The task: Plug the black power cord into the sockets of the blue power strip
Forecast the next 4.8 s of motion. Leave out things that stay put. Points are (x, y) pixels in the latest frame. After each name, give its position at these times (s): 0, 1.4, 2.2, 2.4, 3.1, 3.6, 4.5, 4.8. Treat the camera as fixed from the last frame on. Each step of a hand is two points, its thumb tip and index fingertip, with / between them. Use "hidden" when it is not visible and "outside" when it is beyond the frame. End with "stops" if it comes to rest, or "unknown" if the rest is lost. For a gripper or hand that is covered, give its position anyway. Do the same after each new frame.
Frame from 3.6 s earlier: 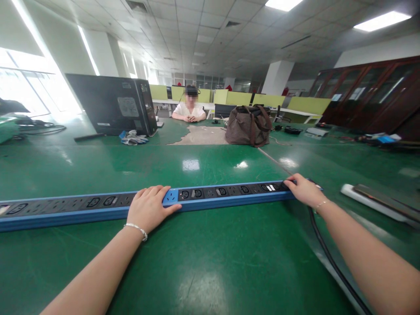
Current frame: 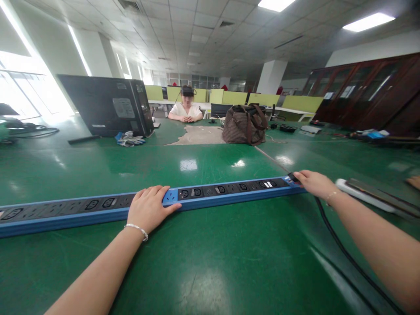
black power cord with plug: (293, 177) (283, 181) (285, 179) (297, 174) (255, 182) (254, 185) (255, 184) (270, 167)
right hand: (294, 174)/(295, 182) (282, 178)/(284, 179) (284, 177)/(292, 181) (297, 171)/(297, 176) (256, 177)/(258, 179) (254, 180)/(255, 182) (253, 181)/(255, 183) (271, 165)/(271, 168)

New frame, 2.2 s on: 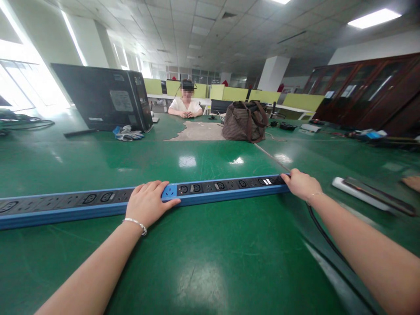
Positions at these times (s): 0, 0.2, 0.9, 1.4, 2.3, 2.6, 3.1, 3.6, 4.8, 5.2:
black power cord with plug: (283, 177) (295, 172) (254, 179) (253, 182) (254, 181) (270, 165) (211, 185) stops
right hand: (282, 175)/(290, 178) (296, 169)/(295, 174) (255, 174)/(257, 176) (253, 177)/(254, 179) (252, 178)/(253, 180) (271, 162)/(270, 165) (214, 180)/(212, 183) (212, 178)/(210, 181) (209, 182)/(209, 183) (207, 179)/(209, 186)

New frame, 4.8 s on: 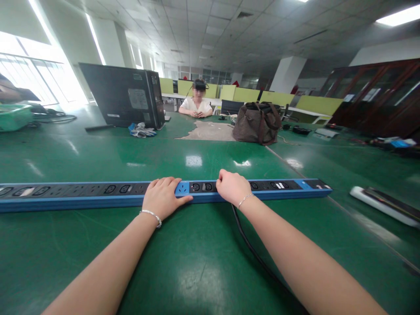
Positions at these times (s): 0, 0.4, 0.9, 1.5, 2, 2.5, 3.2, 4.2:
black power cord with plug: (219, 185) (220, 183) (222, 185) (225, 187) (182, 170) (178, 182) (180, 186) (181, 187)
left hand: (191, 196)/(180, 180) (191, 196)/(181, 180) (210, 198)/(205, 175) (220, 188)/(226, 181) (188, 175)/(185, 166) (182, 184)/(184, 176) (184, 188)/(186, 178) (184, 191)/(187, 180)
right hand: (221, 181)/(220, 182) (219, 178)/(221, 185) (236, 184)/(230, 179) (237, 184)/(230, 179) (237, 184)/(230, 180) (237, 185)/(230, 180) (237, 185)/(230, 180) (216, 190)/(209, 181)

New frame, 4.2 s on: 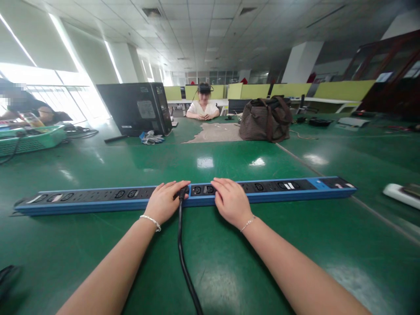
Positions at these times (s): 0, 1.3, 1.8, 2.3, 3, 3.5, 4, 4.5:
black power cord with plug: (183, 190) (183, 193) (202, 176) (228, 180) (223, 186) (222, 190) stops
left hand: (185, 194)/(189, 183) (181, 197)/(178, 185) stops
right hand: (217, 193)/(210, 183) (185, 193)/(177, 190) (200, 179)/(198, 172) (227, 183)/(222, 176) (223, 187)/(217, 179) (221, 193)/(215, 184) (220, 190)/(215, 180) (222, 192)/(223, 195)

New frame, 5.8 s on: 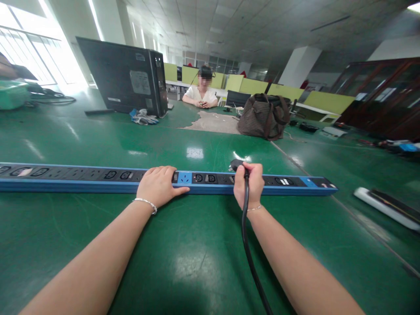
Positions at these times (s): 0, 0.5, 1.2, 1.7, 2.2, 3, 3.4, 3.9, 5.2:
black power cord with plug: (238, 165) (277, 169) (274, 179) (274, 179) (274, 181) (273, 179) (275, 180) (289, 174) (303, 181)
right hand: (239, 169)/(240, 166) (282, 168)/(283, 168) (274, 182)/(273, 177) (274, 183)/(273, 177) (282, 185)/(275, 177) (276, 183)/(276, 177) (275, 182)/(275, 176) (290, 174)/(290, 174) (302, 179)/(306, 184)

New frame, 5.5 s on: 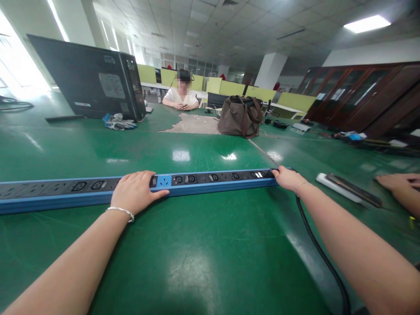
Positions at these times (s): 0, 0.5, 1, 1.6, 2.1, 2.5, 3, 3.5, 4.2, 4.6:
black power cord with plug: (274, 172) (274, 172) (274, 172) (287, 170) (283, 170) stops
right hand: (272, 170)/(277, 174) (273, 171)/(278, 174) (274, 170)/(280, 175) (289, 171)/(291, 177) (284, 169)/(287, 174) (282, 170)/(285, 175) (281, 171)/(285, 174) (281, 170)/(285, 175) (281, 170)/(286, 174) (283, 169)/(290, 174)

